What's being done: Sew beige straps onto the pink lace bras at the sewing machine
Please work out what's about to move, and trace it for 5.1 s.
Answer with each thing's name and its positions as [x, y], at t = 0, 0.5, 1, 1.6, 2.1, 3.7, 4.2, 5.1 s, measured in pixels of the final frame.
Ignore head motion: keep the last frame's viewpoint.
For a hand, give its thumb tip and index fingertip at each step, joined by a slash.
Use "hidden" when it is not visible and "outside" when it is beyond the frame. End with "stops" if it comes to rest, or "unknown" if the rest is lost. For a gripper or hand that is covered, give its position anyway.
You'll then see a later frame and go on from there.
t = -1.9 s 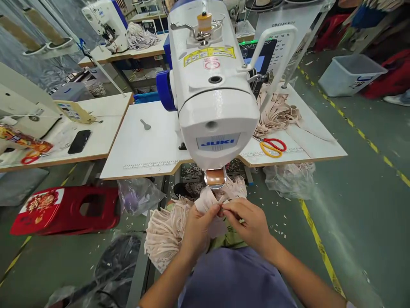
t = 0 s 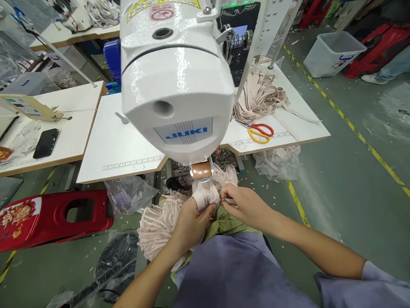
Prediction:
pink lace bra: [207, 196] [208, 195] [202, 195] [187, 181] [188, 179] [189, 187] [185, 192] [185, 185]
left hand: [217, 202]/[220, 204] [220, 198]/[215, 206] [214, 192]/[210, 199] [200, 211]/[192, 179] [201, 192]/[205, 174] [205, 187]/[200, 171] [206, 187]/[200, 168] [202, 189]/[191, 167]
right hand: [224, 201]/[225, 202] [220, 200]/[221, 202] [217, 194]/[219, 200] [208, 173]/[216, 177] [208, 170]/[204, 169] unknown

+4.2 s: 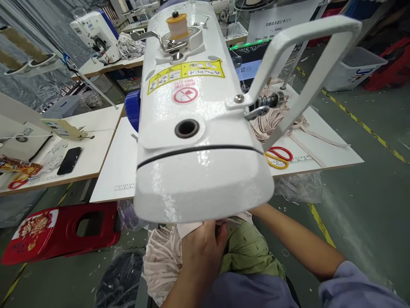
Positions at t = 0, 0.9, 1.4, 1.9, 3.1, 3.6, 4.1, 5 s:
pink lace bra: [195, 228] [195, 219] [223, 237] [231, 247] [222, 231] [217, 234] [213, 243] [207, 241]
red and yellow scissors: [277, 157] [277, 157] [277, 157] [277, 157] [282, 154] [279, 230] [250, 260] [239, 260]
left hand: [219, 222]/[212, 199] [215, 225]/[203, 199] [250, 270]/[234, 237] [232, 236]/[228, 251] [214, 225]/[208, 240] [214, 223]/[217, 237] [219, 233]/[219, 244] [210, 225]/[210, 238]

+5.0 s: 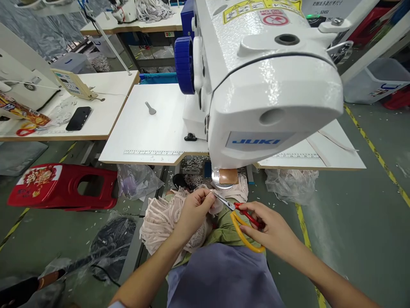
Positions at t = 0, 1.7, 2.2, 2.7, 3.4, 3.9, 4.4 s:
pink lace bra: [211, 205] [229, 215] [233, 217] [216, 186] [210, 186] [209, 187] [204, 186]
red and yellow scissors: [242, 220] [296, 143] stops
left hand: [216, 193]/[213, 205] [224, 208]/[224, 219] [203, 231]/[232, 201] [231, 209]/[226, 181] [221, 199]/[221, 176] stops
right hand: [242, 222]/[236, 209] [235, 207]/[226, 205] [246, 198]/[239, 204] [234, 171]/[234, 168] [229, 153]/[228, 160] unknown

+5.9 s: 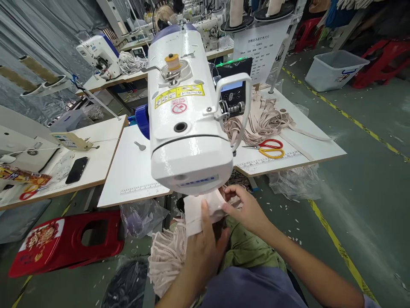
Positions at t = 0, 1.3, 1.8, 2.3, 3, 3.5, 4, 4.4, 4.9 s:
pink lace bra: [204, 210] [233, 243] [244, 256] [252, 192] [230, 206] [239, 212] stops
pink lace bra: hidden hidden hidden hidden hidden [255, 281] [248, 235] [241, 241] [252, 261]
beige strap: hidden hidden hidden hidden hidden hidden hidden [258, 175] [258, 201]
left hand: [227, 230]/[207, 207] [229, 245]/[234, 259] unknown
right hand: [222, 204]/[224, 197] [248, 244]/[245, 258] [248, 241]/[241, 248] [296, 184]/[304, 185] [226, 231]/[221, 207] outside [232, 141]/[228, 140] [255, 178]/[252, 179] [264, 181]/[260, 178]

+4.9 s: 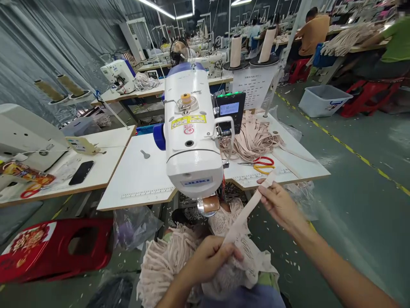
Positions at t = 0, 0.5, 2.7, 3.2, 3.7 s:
pink lace bra: [240, 265] [227, 231] [218, 226] [218, 228] [221, 223]
beige strap: [249, 210] [229, 199] hidden hidden hidden
left hand: [236, 244]/[245, 264] [211, 216]/[218, 206] [209, 209]/[215, 209] [209, 208]/[215, 208] [206, 214]/[212, 212]
right hand: [253, 192]/[251, 190] [230, 189]/[231, 195] unknown

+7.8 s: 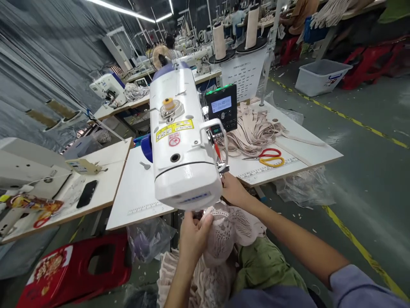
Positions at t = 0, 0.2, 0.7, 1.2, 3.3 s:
pink lace bra: [229, 229] [238, 245] [272, 265] [244, 252] outside
beige strap: hidden [220, 212] [257, 222] [300, 206] hidden
left hand: [208, 213]/[200, 208] [228, 232]/[230, 230] [254, 266]/[249, 275] [196, 241]/[195, 236] [262, 273]/[257, 261]
right hand: [215, 185]/[213, 186] [222, 190]/[224, 193] [266, 190]/[263, 191] [338, 170]/[350, 182] [245, 297]/[249, 301]

